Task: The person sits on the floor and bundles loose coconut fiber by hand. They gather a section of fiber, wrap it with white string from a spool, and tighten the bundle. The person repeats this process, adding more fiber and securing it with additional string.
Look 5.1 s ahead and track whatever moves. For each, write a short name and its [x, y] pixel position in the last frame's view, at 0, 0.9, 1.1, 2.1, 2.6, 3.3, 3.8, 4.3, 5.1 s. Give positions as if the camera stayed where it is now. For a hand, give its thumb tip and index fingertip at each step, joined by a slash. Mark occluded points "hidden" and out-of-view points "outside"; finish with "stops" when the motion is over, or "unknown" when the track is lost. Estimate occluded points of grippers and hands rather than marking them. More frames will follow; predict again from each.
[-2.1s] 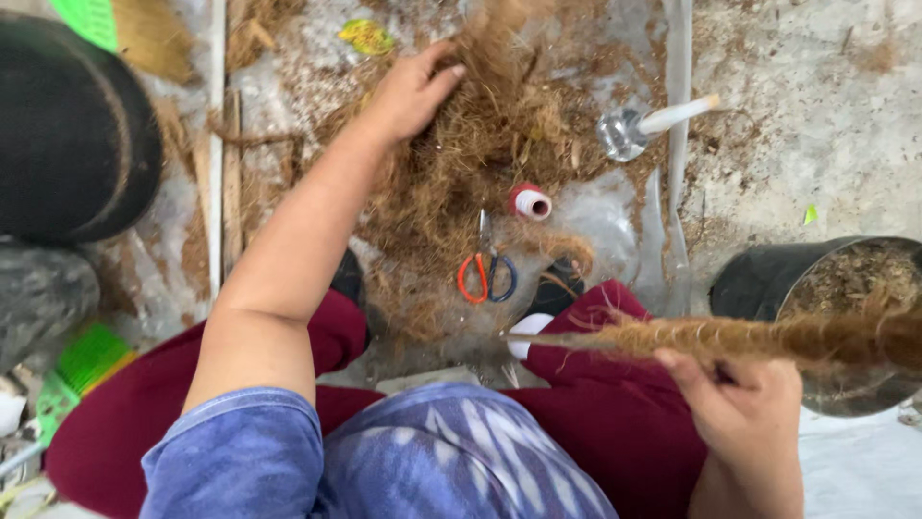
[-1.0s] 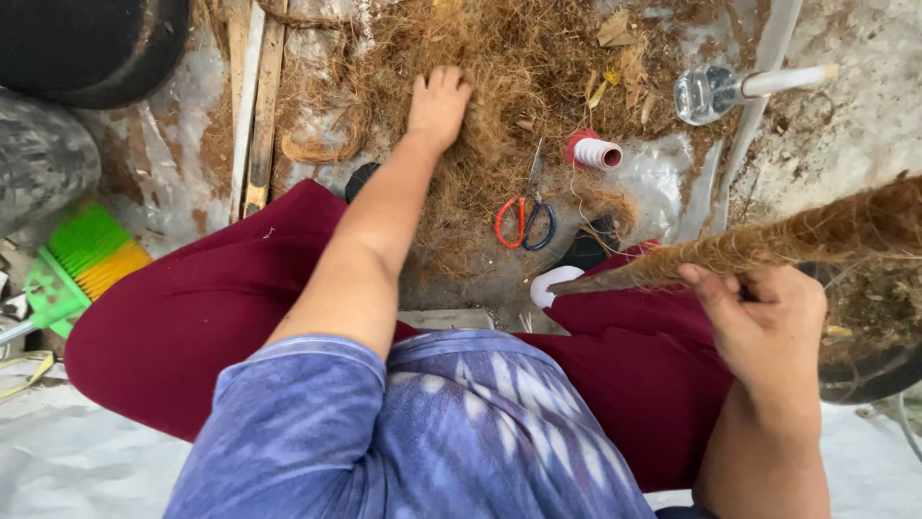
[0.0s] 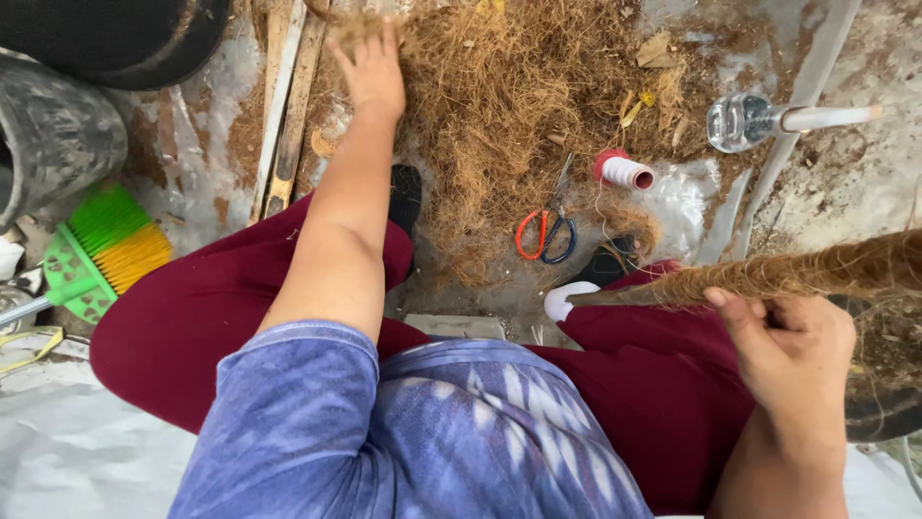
coconut fiber-wrapped pole: [778, 274] [770, 268] [767, 263] [794, 224] [812, 222] [805, 240] [822, 282] [825, 270] [817, 249]
handful of loose coconut fiber: hidden [478, 151] [465, 129] hidden hidden [498, 83] [514, 102] [492, 73] [446, 27]
left hand: [371, 73]/outside [485, 170]/[446, 137] [461, 143]/[452, 126] unknown
right hand: [718, 294]/[755, 335] [704, 289]/[739, 326] [698, 290]/[735, 323] [693, 264]/[731, 291] [690, 270]/[734, 294] [688, 281]/[717, 284] [687, 309]/[726, 333] [683, 297]/[707, 277] [689, 290]/[716, 278]

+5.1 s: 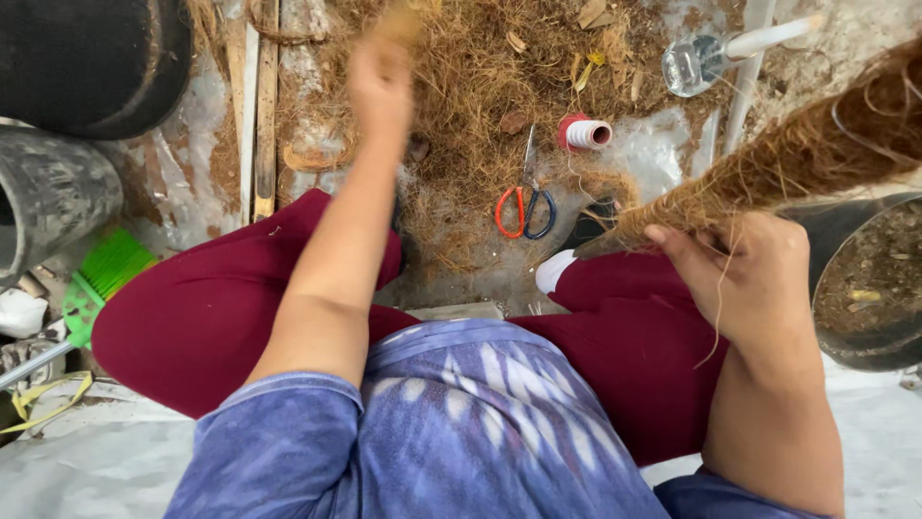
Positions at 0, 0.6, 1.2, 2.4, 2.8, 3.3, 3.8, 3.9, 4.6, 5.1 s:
coconut fiber-wrapped pole: [764, 167] [793, 202] [765, 127] [549, 58] [592, 71] [691, 76] [688, 40] [673, 39] [606, 59] [596, 61]
handful of loose coconut fiber: [398, 35] [478, 91] [477, 42] [457, 62] [514, 104] [567, 88] [608, 82] [587, 66] [574, 74] [573, 81]
left hand: [400, 53]/[384, 36] [486, 125]/[467, 81] [456, 47]/[456, 19] [471, 101]/[473, 66] [496, 111]/[556, 120] [530, 110]/[555, 60] [583, 159]/[560, 109] [580, 148]/[552, 104] [580, 126]/[544, 33] [589, 114]/[568, 51]
right hand: [653, 232]/[677, 215] [656, 255]/[701, 275] [643, 226]/[694, 239] [529, 117]/[544, 91] [590, 90]/[590, 47] [753, 52]/[755, 34] [733, 19]/[744, 1] [722, 7]/outside [624, 25]/[640, 37] [598, 69]/[637, 46]

